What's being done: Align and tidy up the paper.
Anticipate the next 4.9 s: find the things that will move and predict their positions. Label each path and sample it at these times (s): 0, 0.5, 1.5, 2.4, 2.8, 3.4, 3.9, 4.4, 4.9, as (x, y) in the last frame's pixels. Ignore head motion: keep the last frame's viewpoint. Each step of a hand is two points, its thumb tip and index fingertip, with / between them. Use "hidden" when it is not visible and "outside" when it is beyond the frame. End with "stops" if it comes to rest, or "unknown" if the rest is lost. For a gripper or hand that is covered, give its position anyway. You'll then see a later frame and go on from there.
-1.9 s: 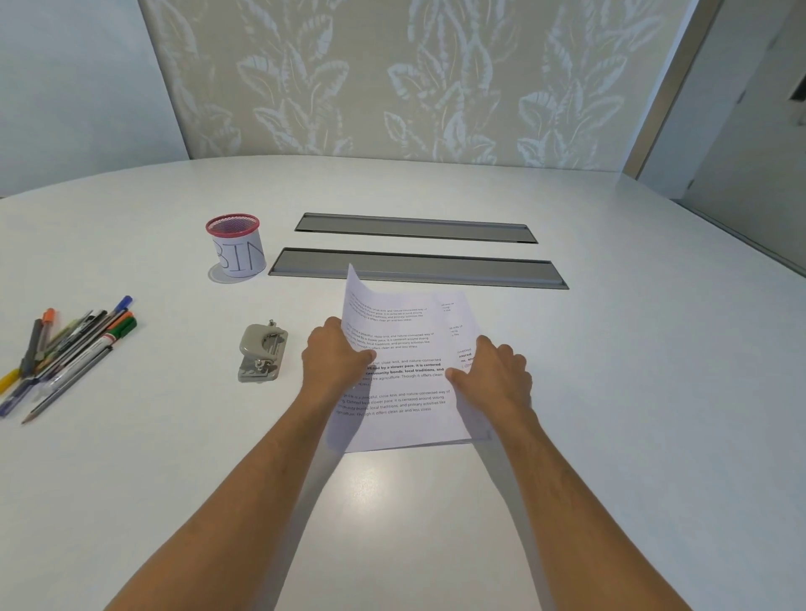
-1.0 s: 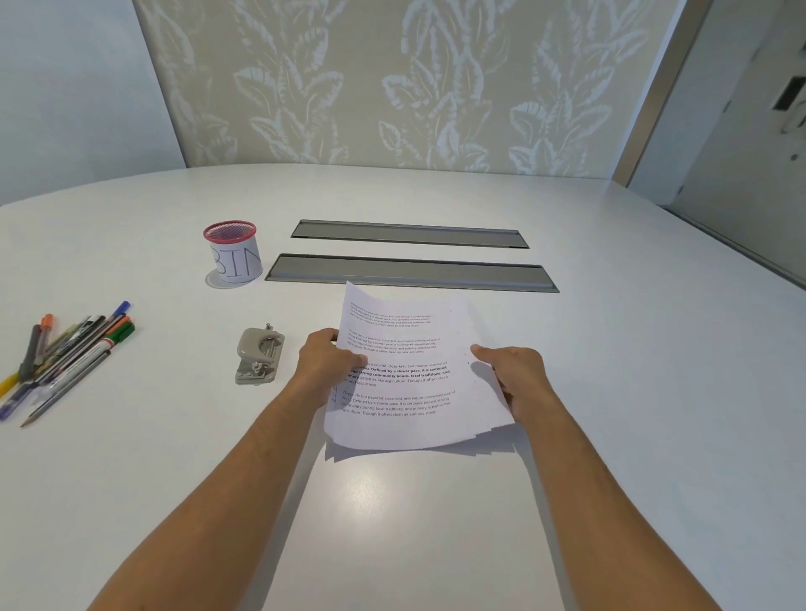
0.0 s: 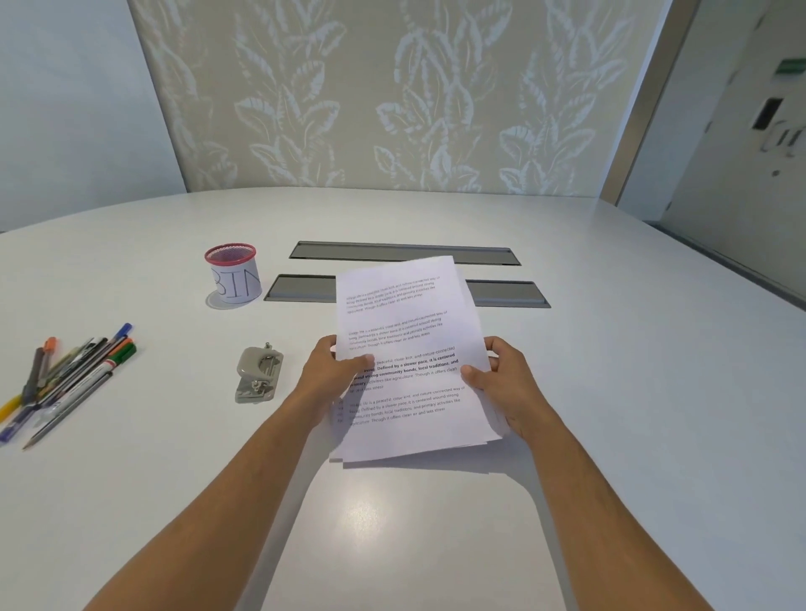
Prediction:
stack of printed white paper: (411, 357) (415, 269) (421, 303) (438, 296) (420, 265) (430, 279) (447, 302) (437, 310) (424, 317)
left hand: (372, 355)/(351, 340) (371, 279)/(352, 251) (378, 304)/(363, 276) (386, 307)/(388, 288) (391, 298)/(386, 281) (404, 319)/(396, 300) (359, 303)/(349, 290) (356, 299)/(345, 280) (346, 310)/(337, 291)
right hand: (463, 369)/(466, 353) (474, 313)/(476, 292) (460, 331)/(468, 303) (475, 338)/(480, 317) (500, 324)/(498, 327) (483, 337)/(492, 314) (519, 331)/(521, 313) (514, 315)/(518, 295) (497, 328)/(502, 315)

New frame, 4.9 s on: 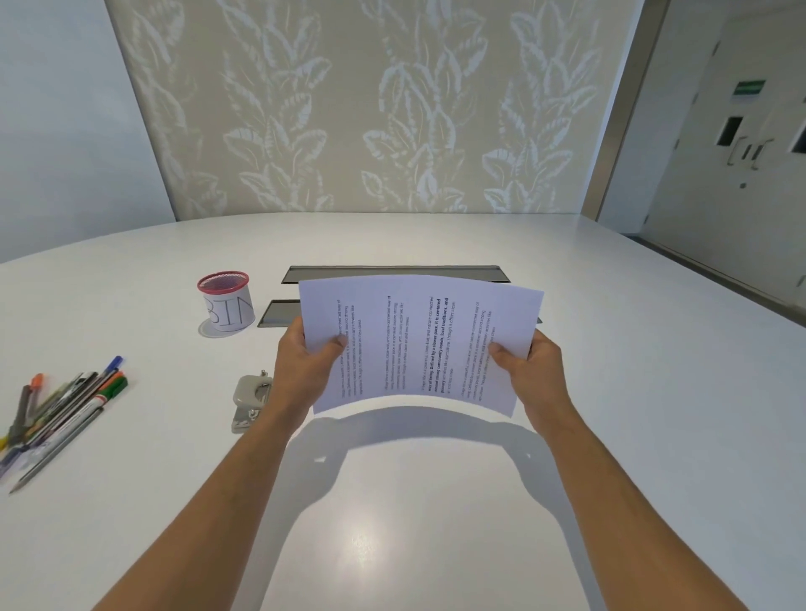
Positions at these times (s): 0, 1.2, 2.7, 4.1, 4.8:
stack of printed white paper: (419, 339) (429, 315) (416, 326) (435, 306) (434, 345)
left hand: (343, 335)/(333, 316) (374, 359)/(363, 339) (367, 344)/(359, 325) (346, 326)/(322, 315) (346, 332)/(333, 316)
right hand: (491, 347)/(495, 333) (473, 344)/(483, 327) (459, 346)/(458, 329) (504, 350)/(508, 327) (510, 347)/(510, 326)

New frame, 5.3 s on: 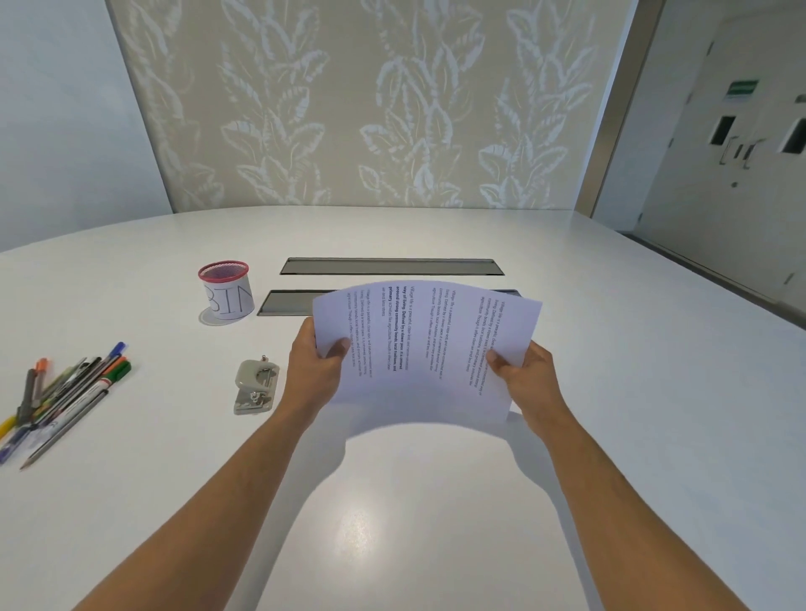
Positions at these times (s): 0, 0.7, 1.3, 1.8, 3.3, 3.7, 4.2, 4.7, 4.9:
stack of printed white paper: (426, 353) (427, 317) (440, 305) (450, 309) (420, 309) (401, 351) (389, 368) (337, 377) (329, 380)
left hand: (343, 338)/(336, 318) (343, 332)/(337, 312) (384, 351)/(374, 328) (363, 337)/(344, 317) (372, 308)/(367, 296) (344, 271)/(345, 248) (311, 276)/(320, 256) (265, 287)/(274, 270) (261, 293)/(269, 279)
right hand: (489, 350)/(491, 337) (506, 345)/(519, 336) (471, 336)/(482, 314) (483, 318)/(488, 293) (459, 348)/(452, 330) (454, 370)/(438, 347) (440, 385)/(426, 358) (382, 366)/(380, 349) (370, 359)/(366, 346)

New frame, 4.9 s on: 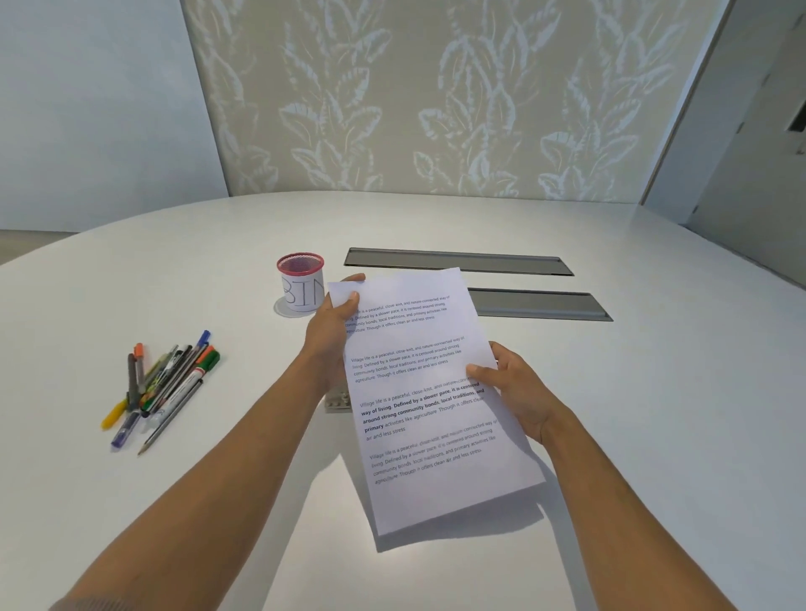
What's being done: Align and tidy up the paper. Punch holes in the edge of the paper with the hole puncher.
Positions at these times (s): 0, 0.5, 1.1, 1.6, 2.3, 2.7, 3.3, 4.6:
gray metal hole puncher: (338, 399) (338, 399) (341, 382) (347, 379) stops
left hand: (359, 297)/(366, 282) (338, 313)/(337, 312) (338, 345)/(341, 350) (342, 345)/(347, 351) (340, 342)/(347, 350) (342, 333)/(341, 347) (341, 343)/(345, 338) (347, 341)/(349, 342)
right hand: (466, 370)/(458, 354) (465, 370)/(459, 354) (453, 375)/(446, 362) (444, 377)/(437, 365) stops

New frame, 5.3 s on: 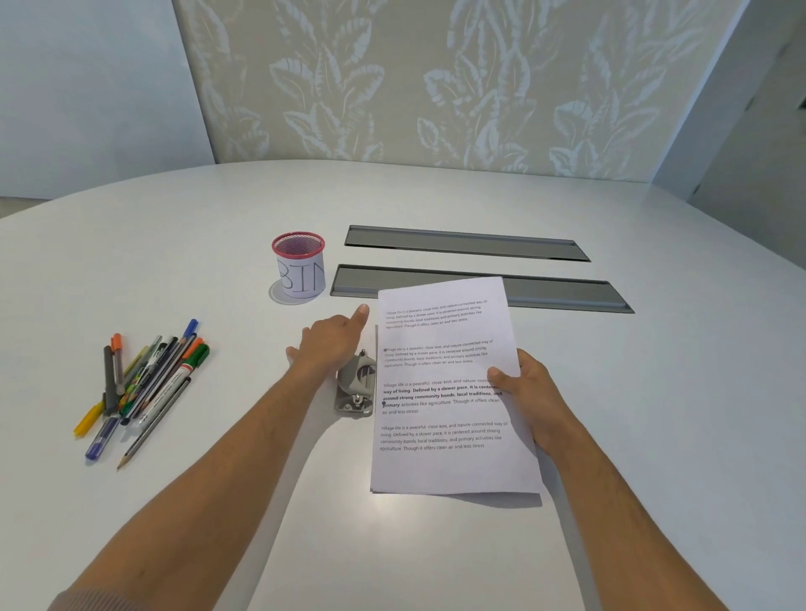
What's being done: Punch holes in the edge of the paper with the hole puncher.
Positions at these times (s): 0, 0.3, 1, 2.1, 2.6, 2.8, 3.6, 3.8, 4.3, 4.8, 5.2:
stack of printed white paper: (448, 382) (473, 365) (573, 292) (564, 259) (605, 293) (621, 325) (594, 354) (589, 352) (621, 346) (652, 347) (647, 356)
left hand: (369, 299)/(358, 334) (405, 291)/(389, 291) (516, 301)/(496, 262) (529, 315)/(498, 288) (531, 322)/(497, 301) (476, 301)/(450, 284) (484, 332)/(479, 310) (480, 336)/(473, 316) (485, 323)/(466, 303) (600, 374)/(568, 352) (586, 371)/(572, 342)
right hand: (489, 373)/(482, 355) (515, 356)/(510, 336) (604, 323)/(613, 302) (627, 380)/(620, 360) (661, 375)/(677, 350) (690, 378)/(698, 356) (663, 375)/(669, 363) (655, 380)/(660, 367) (682, 388)/(688, 372) (675, 409)/(691, 392) (737, 424)/(744, 404)

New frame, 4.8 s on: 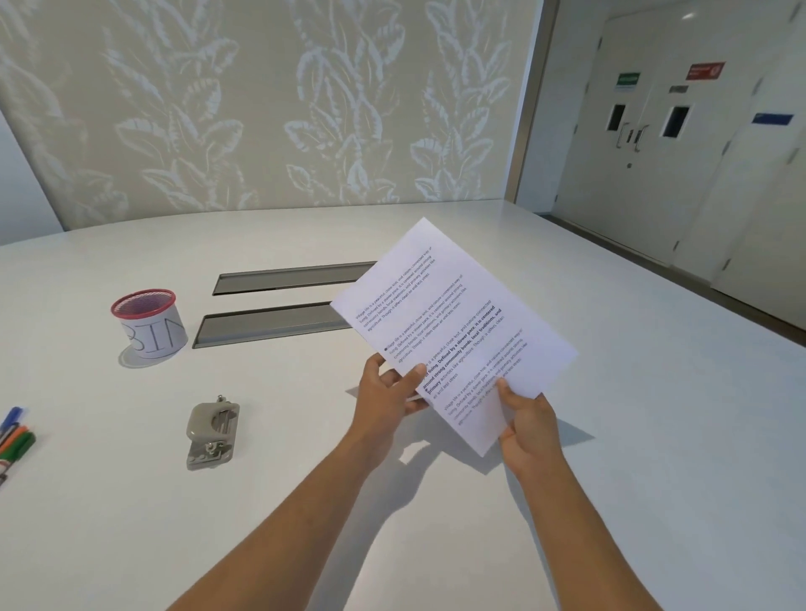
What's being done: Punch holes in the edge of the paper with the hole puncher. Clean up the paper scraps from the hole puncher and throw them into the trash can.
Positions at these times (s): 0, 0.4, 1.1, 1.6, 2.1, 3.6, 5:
stack of printed white paper: (453, 335) (456, 343) (490, 371) (490, 364) (488, 365) (471, 366) (471, 366)
gray metal hole puncher: (212, 432) (212, 432) (212, 432) (212, 432) (212, 432) (215, 431) (179, 434)
left hand: (423, 367)/(402, 354) (421, 367)/(407, 345) (444, 384)/(425, 361) (440, 383)/(450, 383) (438, 388)/(444, 399) (209, 404)/(198, 405) (179, 398)/(169, 396)
right hand: (493, 383)/(503, 365) (537, 382)/(542, 366) (559, 392)/(566, 378) (559, 386)/(561, 374) (561, 380)/(575, 375) (286, 418)/(303, 394) (288, 419)/(303, 396)

